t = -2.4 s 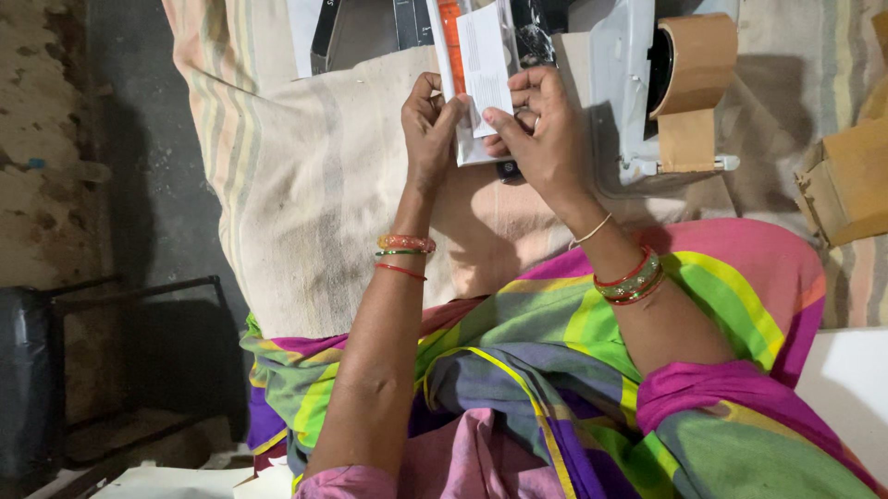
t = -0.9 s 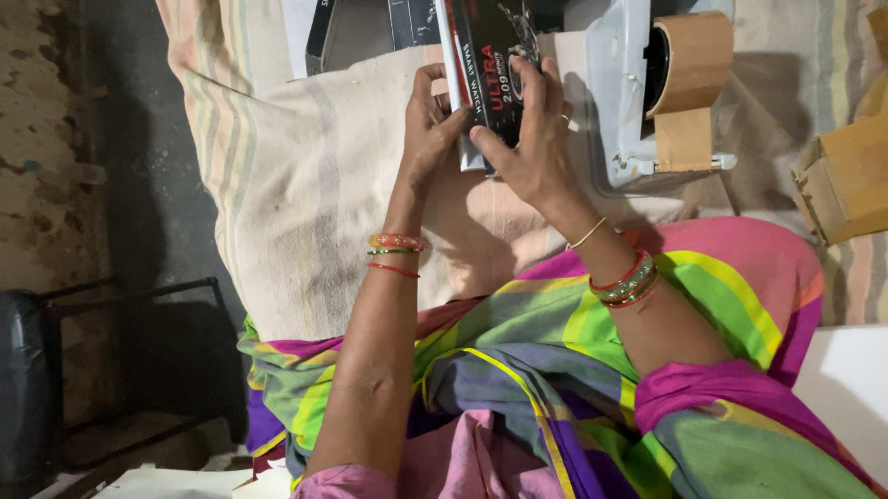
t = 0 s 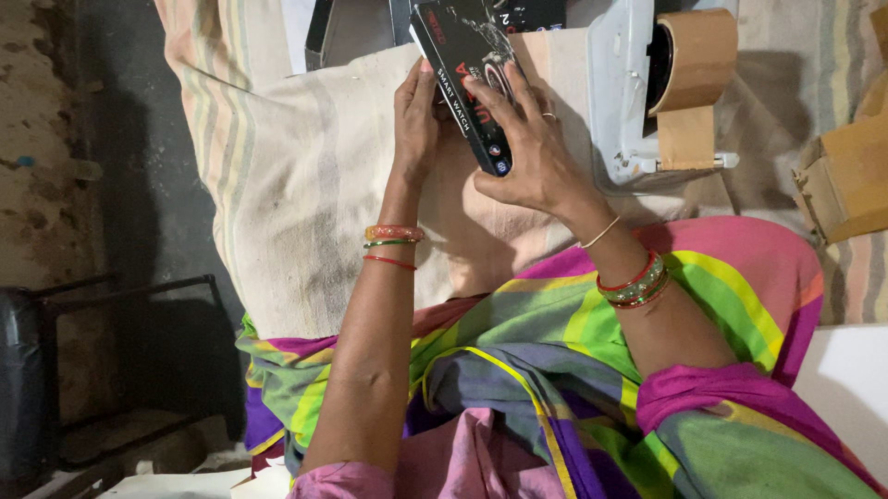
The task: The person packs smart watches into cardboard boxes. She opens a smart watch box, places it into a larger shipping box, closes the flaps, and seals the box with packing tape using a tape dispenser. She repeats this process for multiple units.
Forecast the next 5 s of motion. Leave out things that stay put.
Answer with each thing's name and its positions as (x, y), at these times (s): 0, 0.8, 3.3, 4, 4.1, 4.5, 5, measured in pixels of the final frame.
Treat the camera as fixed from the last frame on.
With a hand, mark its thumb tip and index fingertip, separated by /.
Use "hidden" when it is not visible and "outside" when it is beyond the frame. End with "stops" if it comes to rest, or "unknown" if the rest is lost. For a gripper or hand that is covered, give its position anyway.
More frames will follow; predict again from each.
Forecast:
black Ultra smart watch box: (475, 83) (485, 97) (456, 108) (521, 21) (544, 21) outside outside
brown cardboard shipping box: hidden hidden hidden (494, 159) (459, 25) (502, 66) (507, 70)
left hand: (424, 63)/(452, 54) (425, 65)/(439, 80) (429, 109)/(418, 91) (498, 34)/outside (510, 30)/outside (570, 140)/(537, 54) (515, 170)/(526, 92)
right hand: (481, 179)/(472, 82) (493, 181)/(470, 98) outside (642, 51)/(594, 52) (616, 54)/(595, 26) outside (699, 6)/outside

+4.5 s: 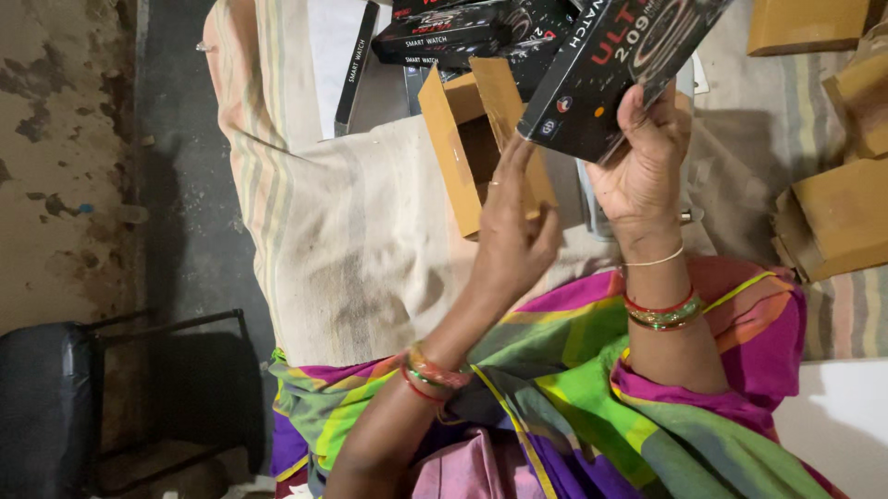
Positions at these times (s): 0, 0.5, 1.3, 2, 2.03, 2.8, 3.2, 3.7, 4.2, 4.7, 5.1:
black Ultra smart watch box: (624, 62) (619, 70) (481, 95) (524, 96) (525, 97) (509, 107) (505, 116) (508, 126) (502, 146) (505, 148) (509, 149)
brown cardboard shipping box: (483, 146) (492, 141) (484, 167) (515, 168) (517, 168) (495, 138) (496, 130) (502, 125) (507, 124) (513, 133) (514, 132)
left hand: (545, 205)/(511, 138) (502, 225)/(509, 160) (487, 210)/(488, 211) (461, 109)/(458, 15) (459, 95)/(458, 6) (439, 76)/(435, 76) (436, 57)/(433, 55) (450, 34)/(446, 48) (455, 33)/(447, 45) (456, 40)/(450, 45) (460, 47)/(451, 48)
right hand: (630, 96)/(633, 62) (639, 105)/(617, 74) (505, 150)/(517, 122) (529, 133)/(592, 55) (528, 131)/(592, 55) (536, 144)/(569, 79) (539, 148)/(559, 95) (560, 160)/(555, 105) (554, 172)/(542, 148) (554, 214)/(530, 154) (573, 194)/(537, 149)

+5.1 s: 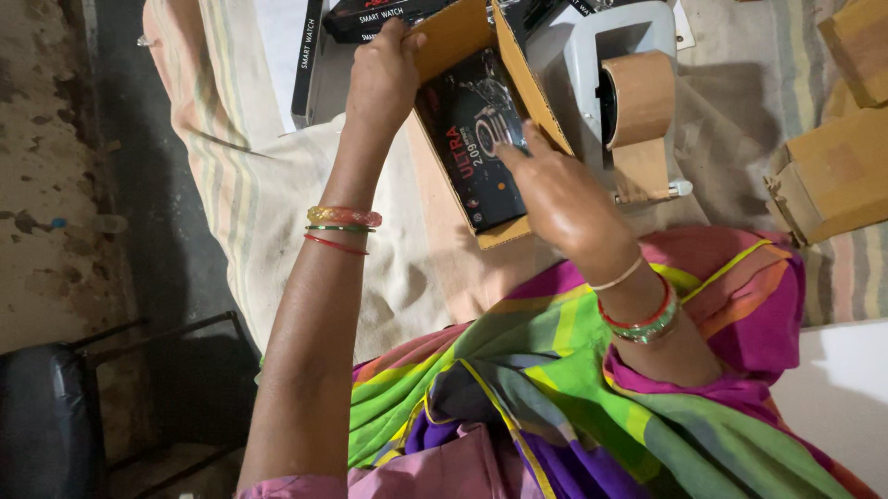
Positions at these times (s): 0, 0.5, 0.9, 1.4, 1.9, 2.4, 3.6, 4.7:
black Ultra smart watch box: (475, 141) (486, 143) (476, 106) (473, 96) (487, 133) (487, 133) hidden hidden
brown cardboard shipping box: (480, 122) (496, 124) (480, 116) (480, 111) (489, 118) (484, 124) (482, 147) (487, 149)
left hand: (415, 32)/(407, 34) (428, 73)/(427, 23) (486, 175)/(489, 127) (495, 146)/(491, 109) (425, 101)/(408, 28) (479, 152)/(470, 97) (471, 117)/(429, 73) (422, 104)/(395, 91)
right hand: (544, 185)/(503, 140) (530, 161)/(532, 159) (527, 173)/(527, 185) (534, 189)/(533, 192) (521, 208)/(502, 165) (512, 156)/(502, 149) (468, 256)/(501, 166) (490, 231)/(570, 172)

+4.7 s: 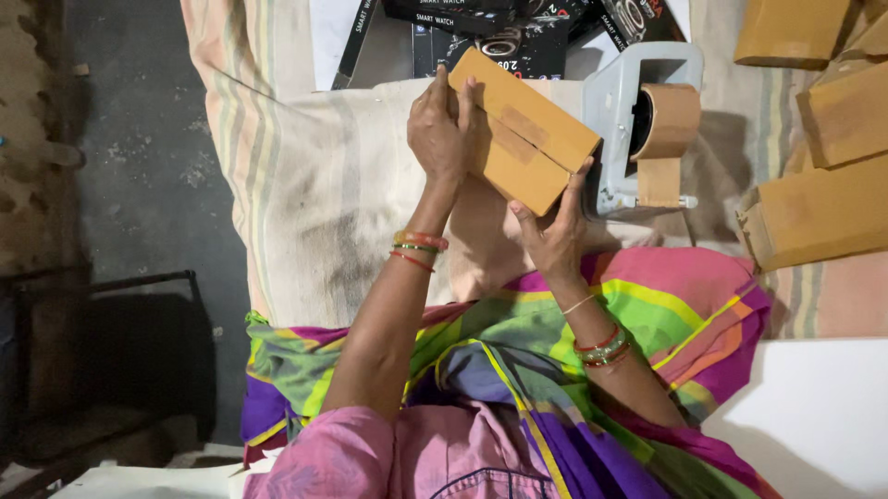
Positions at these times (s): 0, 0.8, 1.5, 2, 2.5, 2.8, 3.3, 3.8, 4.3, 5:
brown cardboard shipping box: (522, 132) (507, 132) (505, 128) (507, 127) (507, 128) (507, 127) (504, 128) (509, 124) (505, 125) (509, 119)
strip of brown packing tape: hidden hidden (650, 172) (660, 175) (660, 210) (656, 216) (636, 220) (516, 116) (511, 122) hidden
left hand: (468, 82)/(442, 66) (495, 110)/(497, 68) (547, 135)/(528, 77) (547, 129)/(528, 72) (546, 129)/(528, 74) (546, 130)/(528, 75) (515, 118)/(521, 76) (489, 105)/(498, 70) (488, 105)/(495, 69) (500, 105)/(508, 73)
right hand: (513, 205)/(594, 161) (512, 205)/(582, 156) (611, 198)/(625, 191) (667, 178)/(665, 196) (671, 217)/(669, 232) (643, 225)/(650, 228) (647, 230)/(653, 222) (520, 119)/(530, 112) (525, 124)/(562, 79) (492, 167)/(514, 94)

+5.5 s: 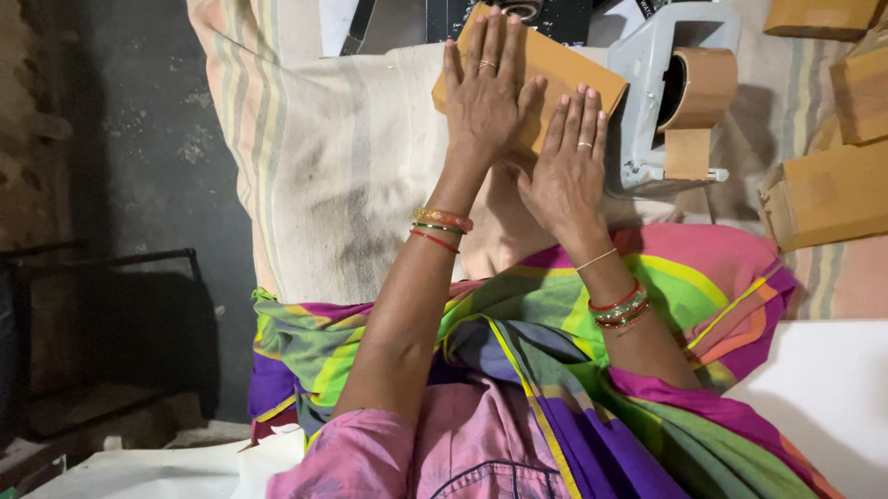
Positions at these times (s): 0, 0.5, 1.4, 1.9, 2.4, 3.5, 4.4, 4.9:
brown cardboard shipping box: (529, 86) (536, 82) (498, 114) (502, 114) (511, 84) (510, 94) (516, 98) outside
strip of brown packing tape: hidden (541, 82) (508, 112) (479, 143) hidden hidden hidden hidden
left hand: (538, 77)/(512, 20) (506, 46)/outside (441, 78)/(419, 58) (433, 63)/(431, 59) (465, 61)/(434, 67) (454, 46)/(426, 25) (465, 86)/(428, 128) outside
right hand: (510, 163)/(569, 94) (525, 166)/(573, 100) (514, 203)/(540, 142) (543, 143)/(599, 93) (516, 96)/(549, 44) (558, 61)/(596, 17) (600, 85)/(606, 50) (572, 81)/(579, 55)

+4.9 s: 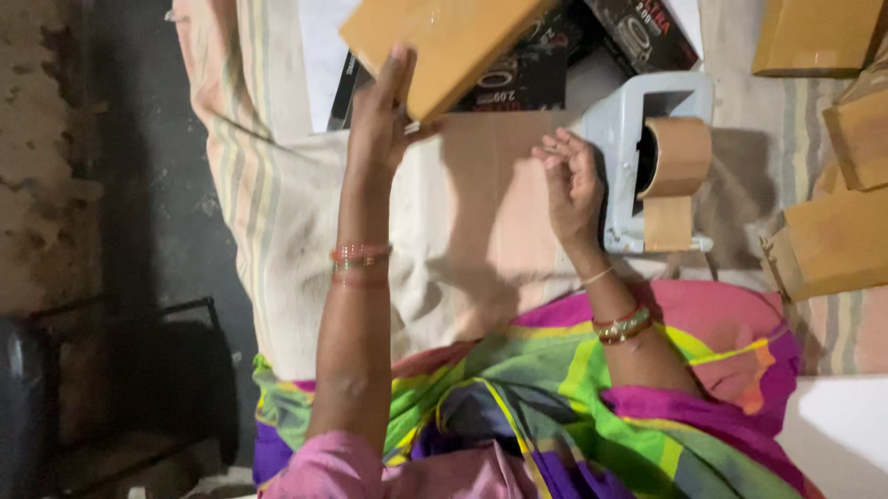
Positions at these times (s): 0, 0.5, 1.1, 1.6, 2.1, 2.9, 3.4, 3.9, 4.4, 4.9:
brown cardboard shipping box: hidden hidden hidden hidden hidden hidden hidden outside (569, 54) (581, 47)
left hand: (396, 59)/(413, 62) outside outside (505, 124)/(502, 119) (524, 128)/(513, 122) (519, 162)/(513, 160) (514, 173)/(509, 171) (519, 183)/(515, 187) (498, 177)/(495, 168) (383, 105)/(336, 61)
right hand: (552, 158)/(558, 132) (550, 162)/(563, 130) (539, 163)/(548, 140) (546, 172)/(550, 142) (536, 186)/(546, 141) unknown

